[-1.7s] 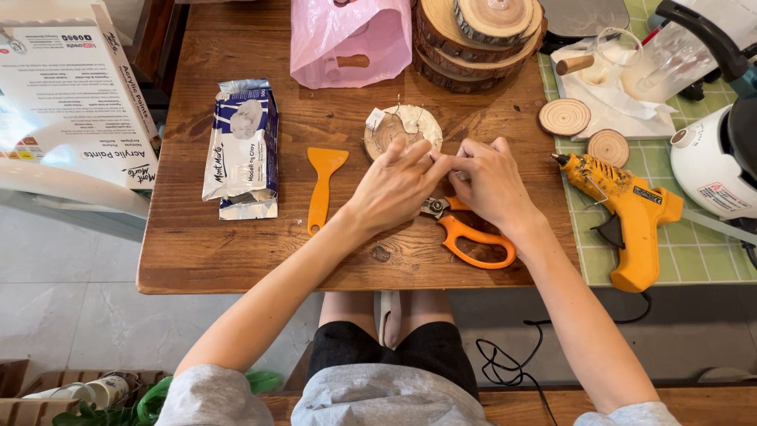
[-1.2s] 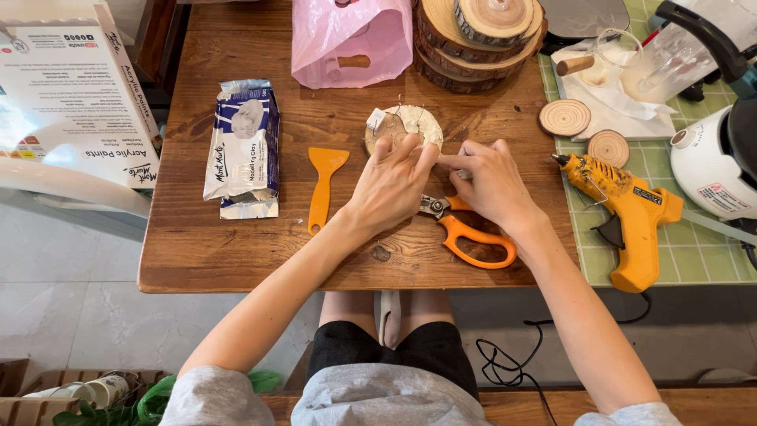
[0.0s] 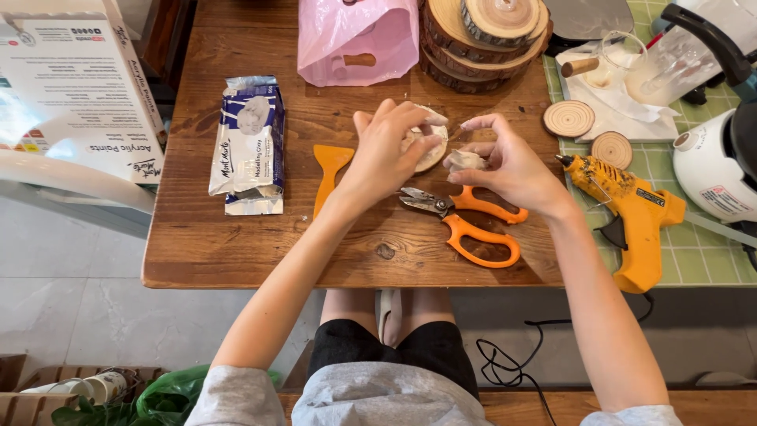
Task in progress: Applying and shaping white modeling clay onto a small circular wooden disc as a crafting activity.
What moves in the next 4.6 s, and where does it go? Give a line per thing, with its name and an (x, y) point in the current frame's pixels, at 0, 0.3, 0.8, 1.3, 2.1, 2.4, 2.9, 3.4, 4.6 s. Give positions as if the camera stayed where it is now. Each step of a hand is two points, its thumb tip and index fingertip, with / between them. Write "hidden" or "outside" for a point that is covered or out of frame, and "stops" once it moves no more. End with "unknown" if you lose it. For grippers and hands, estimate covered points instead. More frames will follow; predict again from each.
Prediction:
lump of white modeling clay: (464, 160) (460, 135) (439, 89) (495, 103) (465, 111) (464, 113) (461, 124) (445, 121) (436, 124)
left hand: (438, 140)/(442, 122) (453, 141)/(447, 125) (436, 89)/(417, 87) (390, 75)/(391, 85) (400, 118)/(401, 108) (406, 122)/(389, 109) (406, 101)/(389, 110) (410, 133)/(380, 132) (403, 129)/(376, 138)
right hand: (454, 174)/(463, 132) (445, 147)/(459, 100) (430, 95)/(438, 77) (486, 96)/(482, 80) (453, 108)/(450, 97) (441, 109)/(441, 104) (440, 119)/(438, 115) (415, 150)/(413, 136) (406, 151)/(408, 136)

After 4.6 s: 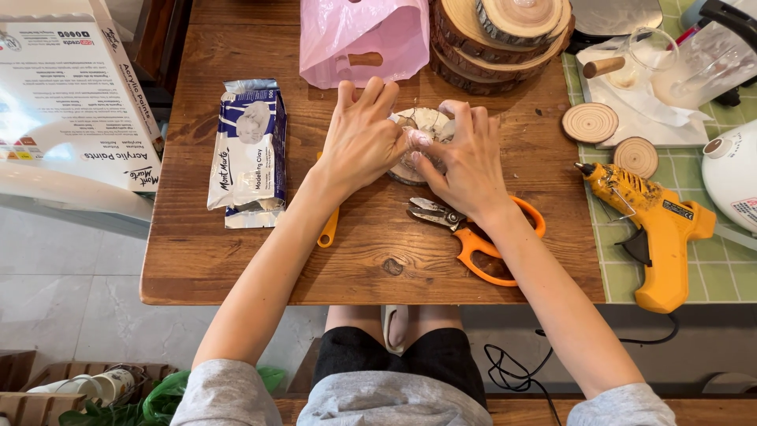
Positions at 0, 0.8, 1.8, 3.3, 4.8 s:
left hand: (411, 135)/(383, 144) (415, 142)/(379, 145) (416, 148)/(378, 153) (417, 160)/(384, 154) (376, 94)/(389, 100)

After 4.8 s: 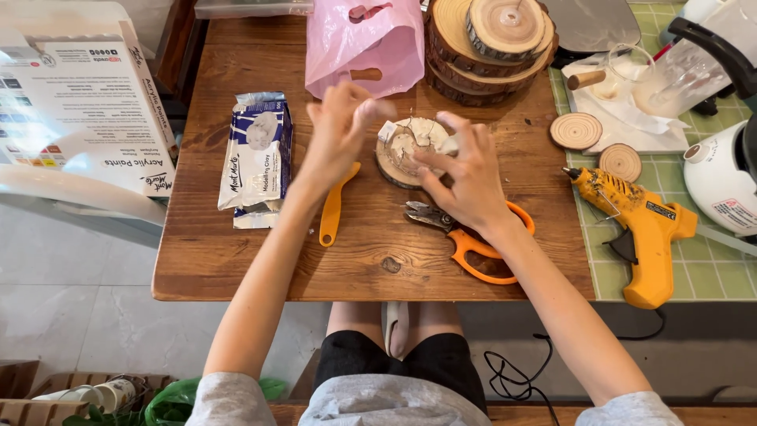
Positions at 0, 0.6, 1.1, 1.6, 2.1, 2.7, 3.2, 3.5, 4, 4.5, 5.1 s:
lump of white modeling clay: (448, 144) (484, 143) (491, 142) (494, 145) (482, 148) (477, 148) (475, 149) (474, 148) (474, 147) (482, 143) (482, 142)
left hand: (374, 105)/(386, 111) (379, 120)/(403, 85) (381, 118)/(404, 92) (393, 125)/(411, 109) (393, 120)/(403, 115) (353, 114)/(365, 91) (361, 129)/(358, 100) (395, 128)/(371, 101) (388, 119)/(383, 75) (391, 119)/(379, 72) (394, 118)/(380, 72)
right hand: (421, 172)/(417, 162) (464, 166)/(461, 171) (488, 155)/(474, 168) (488, 157)/(480, 173) (467, 171)/(461, 179) (475, 166)/(464, 178) (476, 167)/(464, 176) (472, 169)/(460, 176) (472, 168)/(463, 172) (496, 152)/(476, 160) (497, 149)/(477, 157)

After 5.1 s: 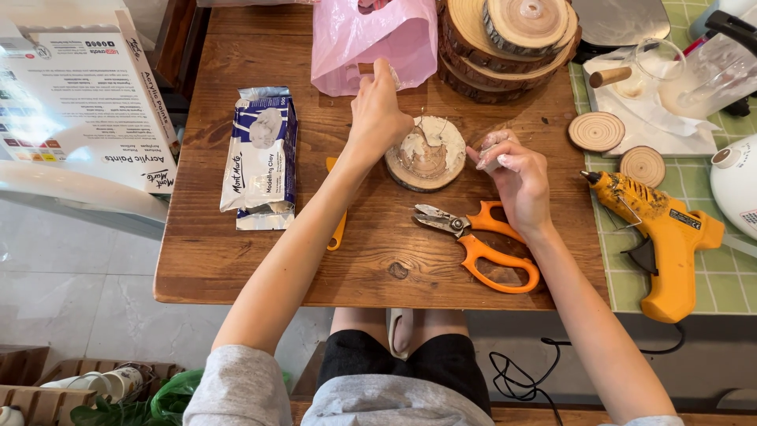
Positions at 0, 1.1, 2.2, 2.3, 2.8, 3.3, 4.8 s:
lump of white modeling clay: (492, 151) (493, 151) (478, 129) (466, 116) (461, 114) (454, 121) (454, 119)
left hand: (400, 121)/(386, 73) (397, 123)/(384, 74) (376, 138)/(370, 120) (375, 151)/(367, 133) (458, 84)/(460, 63) (462, 108)/(455, 101) (408, 150)/(403, 140)
right hand: (508, 159)/(487, 167) (506, 159)/(484, 168) (499, 106)/(477, 122) (487, 91)/(462, 109) (464, 118)/(479, 51) (469, 117)/(466, 56) (420, 154)/(439, 95)

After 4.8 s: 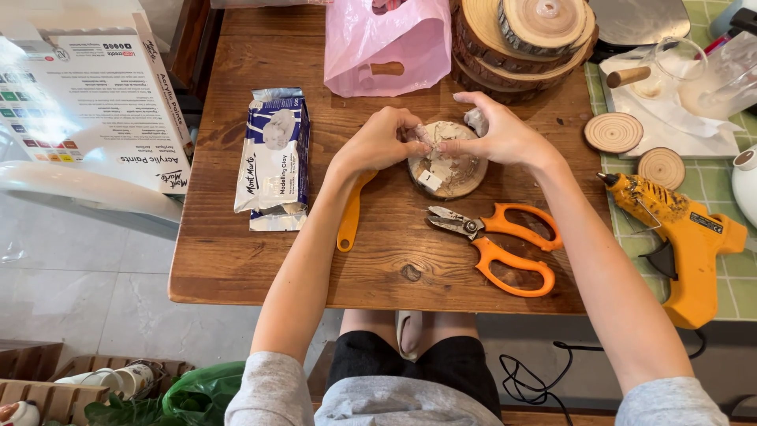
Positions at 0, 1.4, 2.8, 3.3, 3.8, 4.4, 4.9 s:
left hand: (429, 152)/(424, 142) (431, 153)/(419, 126) (425, 167)/(409, 136) (425, 168)/(421, 128) (426, 168)/(407, 144) (425, 170)/(428, 154) (428, 169)/(431, 153)
right hand: (441, 156)/(460, 96) (438, 166)/(462, 90) (439, 171)/(462, 91) (444, 166)/(461, 94) (433, 169)/(466, 84) (436, 162)/(466, 90) (436, 160)/(465, 91)

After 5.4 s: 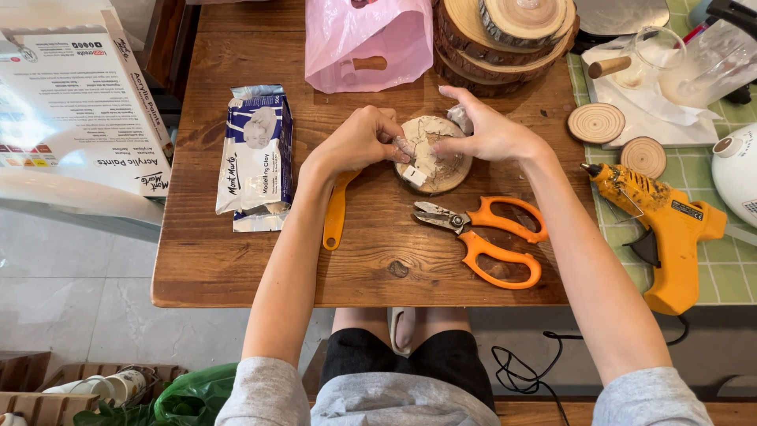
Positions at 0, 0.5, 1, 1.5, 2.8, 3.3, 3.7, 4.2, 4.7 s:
lump of white modeling clay: (459, 117) (457, 116) (453, 121) (499, 113) (479, 167) (473, 173) (464, 164) (448, 155) (497, 108)
left hand: (408, 162)/(415, 143) (409, 163)/(410, 141) (401, 168)/(394, 142) (377, 166)/(365, 161) (372, 182)/(386, 162) (372, 174)/(387, 159) (452, 175)/(454, 165) (418, 158)/(428, 150) (397, 135)/(397, 136)
right hand: (432, 155)/(445, 88) (426, 163)/(448, 84) (425, 170)/(443, 90) (497, 126)/(499, 89) (485, 180)/(488, 138) (476, 186)/(483, 140) (473, 179)/(462, 157) (453, 158)/(449, 140) (498, 103)/(498, 87)

